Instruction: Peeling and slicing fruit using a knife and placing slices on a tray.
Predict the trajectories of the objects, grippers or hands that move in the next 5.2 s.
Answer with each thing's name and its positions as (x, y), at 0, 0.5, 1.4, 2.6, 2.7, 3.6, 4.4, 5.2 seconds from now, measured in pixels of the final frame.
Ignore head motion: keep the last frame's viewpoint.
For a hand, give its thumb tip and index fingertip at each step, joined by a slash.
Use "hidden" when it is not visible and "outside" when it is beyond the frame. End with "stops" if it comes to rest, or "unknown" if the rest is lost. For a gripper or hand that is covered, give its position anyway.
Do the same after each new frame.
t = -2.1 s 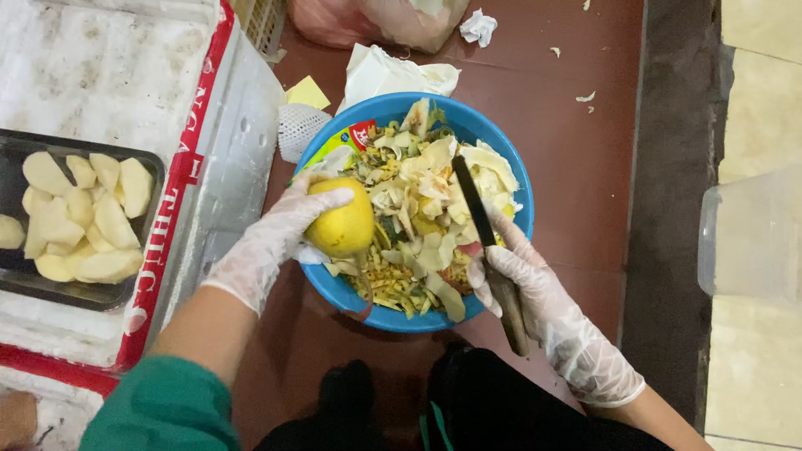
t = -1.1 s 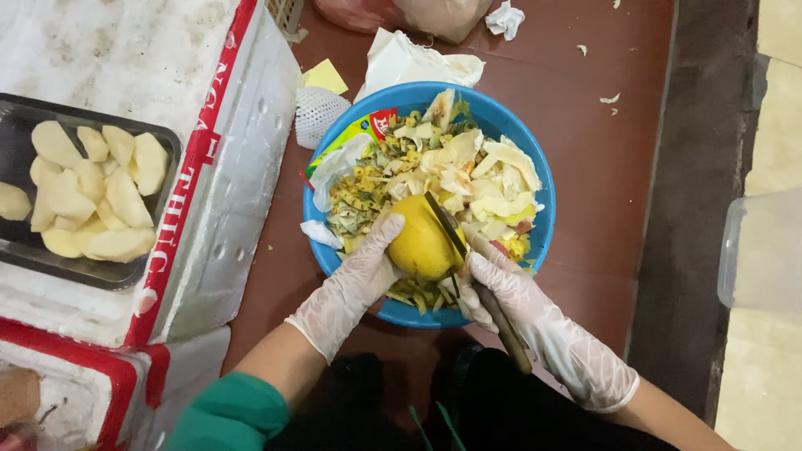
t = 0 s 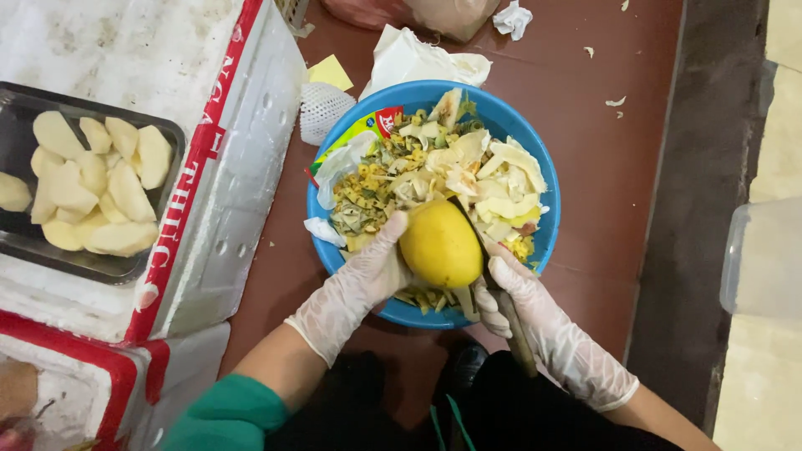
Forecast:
yellow pear: (441, 244) (414, 212) (410, 212) (407, 150) (408, 154) (417, 172) (411, 186) (419, 197)
dark-bladed knife: (493, 283) (502, 277) (514, 284) (461, 196) (459, 198) (471, 199) (461, 237) (463, 233)
left hand: (411, 211)/(431, 211) (424, 232)/(407, 158) (415, 185)/(390, 179) (381, 127)/(373, 117) (385, 132)/(375, 120) (403, 157)/(391, 136) (387, 171)/(377, 152) (415, 190)/(399, 156)
right hand: (491, 257)/(482, 234) (500, 254)/(478, 231) (497, 284)/(499, 241) (442, 180)/(444, 135) (444, 180)/(446, 139) (468, 170)/(454, 162) (454, 224)/(455, 180) (451, 213)/(457, 180)

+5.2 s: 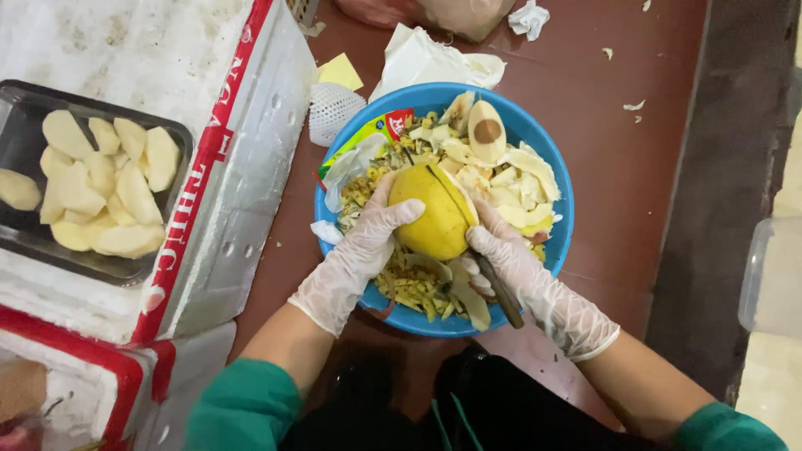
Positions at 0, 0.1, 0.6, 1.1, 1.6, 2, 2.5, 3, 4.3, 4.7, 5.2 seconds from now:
yellow pear: (432, 210) (432, 210) (432, 204) (430, 212) (443, 206) (433, 211) (421, 200) (419, 200) (432, 205) (422, 205) (414, 209)
dark-bladed knife: (477, 248) (476, 249) (475, 245) (483, 238) (502, 210) (518, 195) (473, 248) (467, 249) (473, 246) (509, 214) (515, 186)
yellow-rimmed pear slice with brown spot: hidden hidden (454, 193) (432, 137) stops
left hand: (429, 204)/(413, 167) (433, 204)/(415, 165) (424, 202)/(409, 159) (436, 215)/(417, 163) (399, 160)/(417, 161) (393, 174)/(425, 169) (398, 177)/(391, 159) (409, 196)/(395, 150) (456, 196)/(423, 159) (414, 198)/(395, 169) (406, 196)/(390, 170)
right hand: (465, 229)/(472, 192) (468, 227)/(477, 190) (449, 251)/(475, 187) (463, 239)/(467, 194) (492, 211)/(491, 199) (515, 176)/(511, 145) (470, 223)/(458, 209) (463, 226)/(454, 188) (472, 220)/(469, 190) (521, 179)/(502, 236) (486, 145)/(481, 131)

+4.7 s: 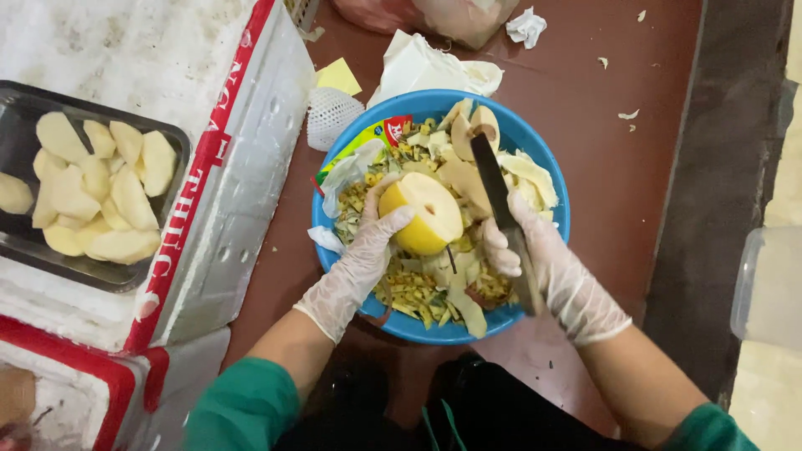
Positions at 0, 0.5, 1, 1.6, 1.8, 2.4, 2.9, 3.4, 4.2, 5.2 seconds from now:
yellow pear: (421, 213) (413, 217) (394, 207) (409, 201) (413, 200) (424, 198) (417, 205) (409, 206) (431, 205) (443, 209)
dark-bladed knife: (508, 223) (513, 196) (519, 190) (489, 262) (492, 278) (492, 278) (507, 279) (500, 277) (479, 269) (498, 243)
left hand: (413, 206)/(395, 176) (406, 204)/(389, 178) (375, 185)/(366, 174) (386, 187)/(375, 161) (397, 192)/(379, 153) (438, 223)/(389, 145) (424, 202)/(390, 158) (406, 193)/(383, 158) (387, 185)/(412, 193) (427, 213)/(414, 185)
right hand: (520, 188)/(501, 245) (486, 155)/(480, 140) (513, 165)/(503, 130) (488, 252)/(475, 195) (477, 273)/(471, 217) (471, 265)/(464, 218) (494, 245)/(481, 218) (486, 252)/(475, 219) (463, 278)/(483, 203) (484, 233)/(491, 193)

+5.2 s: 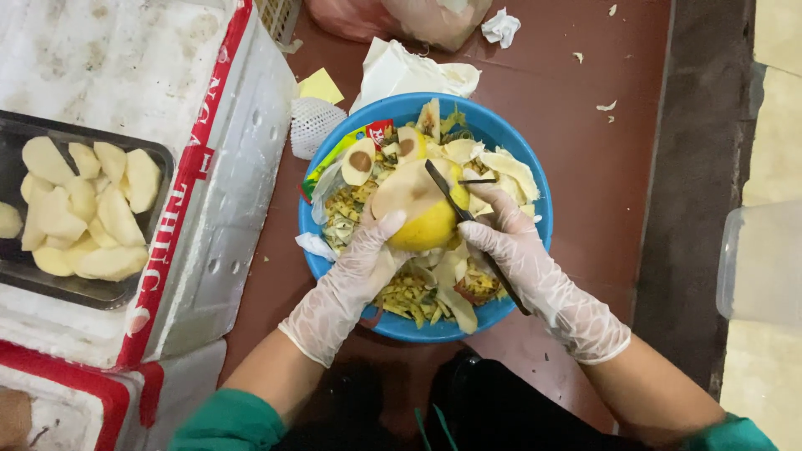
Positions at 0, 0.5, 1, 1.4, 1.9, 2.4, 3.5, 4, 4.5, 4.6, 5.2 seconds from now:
yellow pear: (420, 205) (430, 213) (435, 213) (438, 213) (437, 215) (430, 236) (406, 241) (408, 248) (402, 262) (402, 261) (420, 208)
dark-bladed knife: (475, 236) (484, 233) (493, 232) (498, 231) (494, 230) (490, 243) (472, 267) (470, 269) (463, 270) (469, 268) (479, 236)
long yellow peel strip: hidden hidden hidden hidden hidden hidden hidden hidden (446, 258) (447, 260) (447, 225)
left hand: (403, 210)/(390, 184) (419, 213)/(411, 184) (426, 218)/(393, 195) (435, 218)/(404, 188) (424, 210)/(400, 188) (397, 208)/(426, 227) (380, 212)/(402, 217) (384, 217)/(403, 210) (386, 213)/(410, 209) (388, 205)/(415, 206) (412, 198)/(400, 179)
right hand: (460, 226)/(465, 187) (465, 226)/(472, 182) (480, 222)/(483, 193) (486, 219)/(492, 196) (485, 217)/(486, 189) (477, 240)/(482, 212) (441, 299)/(444, 226) (433, 286)/(433, 206) (439, 281)/(426, 220) (456, 280)/(445, 232) (455, 248)/(462, 191)

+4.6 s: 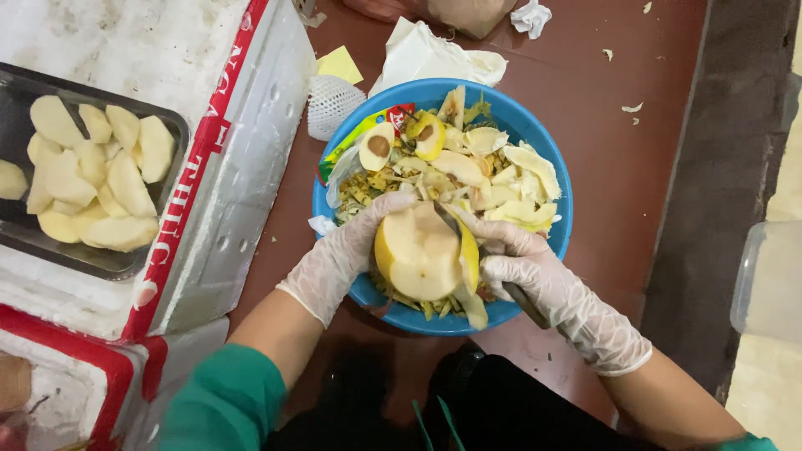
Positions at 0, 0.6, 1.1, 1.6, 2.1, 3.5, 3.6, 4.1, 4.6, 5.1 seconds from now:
yellow pear: (422, 251) (441, 198) (443, 200) (444, 213) (432, 210) (438, 214) (439, 214) (408, 228) (377, 200) (360, 188)
dark-bladed knife: (490, 263) (502, 231) (506, 226) (507, 235) (496, 245) (497, 235) (496, 234) (512, 246) (510, 306) (487, 249)
long yellow peel strip: (469, 253) (470, 215) (477, 216) (475, 234) (469, 215) (486, 224) (487, 223) (506, 230) (479, 158) (479, 158)
left hand: (413, 192)/(439, 195) (436, 187)/(422, 166) (429, 199)/(420, 172) (428, 206)/(422, 169) (423, 150)/(437, 146) (408, 170)/(414, 159) (410, 172)/(414, 162) (390, 162)/(422, 184) (356, 130)/(378, 146) (337, 134)/(365, 147)
right hand: (476, 274)/(467, 224) (477, 241)/(489, 183) (487, 227)/(492, 171) (501, 233)/(498, 188) (457, 244)/(469, 182) (483, 226)/(484, 189) (480, 213)/(477, 184) (505, 219)/(497, 240) (478, 270)/(464, 232) (472, 225)/(475, 203)

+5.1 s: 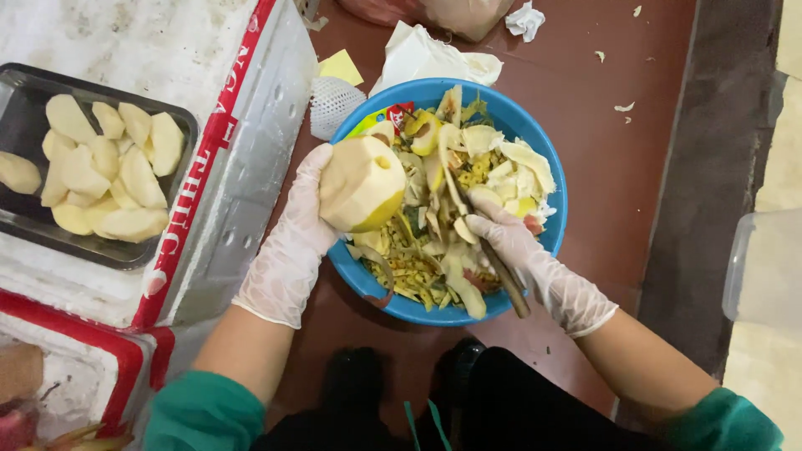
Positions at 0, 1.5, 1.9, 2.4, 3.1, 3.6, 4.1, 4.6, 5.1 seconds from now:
yellow pear: (361, 184) (452, 206) (440, 201) (438, 203) (442, 210) (442, 223) (447, 198) (450, 203) (455, 194)
dark-bladed knife: (485, 244) (550, 206) (516, 240) (517, 237) (515, 238) (513, 238) (516, 230) (514, 224) (523, 211)
left hand: (338, 132)/(365, 145) (426, 183)/(425, 176) (418, 168)/(432, 171) (424, 173)/(437, 168) (446, 173)/(454, 167) (434, 185)/(441, 176) (443, 176)/(441, 161) (444, 184)/(438, 166) (451, 181)/(445, 150)
right hand: (469, 221)/(473, 200) (528, 209)/(548, 141) (479, 258)/(490, 168) (474, 245)/(485, 176) (486, 244)/(486, 187) (489, 244)/(487, 191) (472, 236)/(484, 180) (483, 228)/(492, 171) (502, 207)/(499, 164)

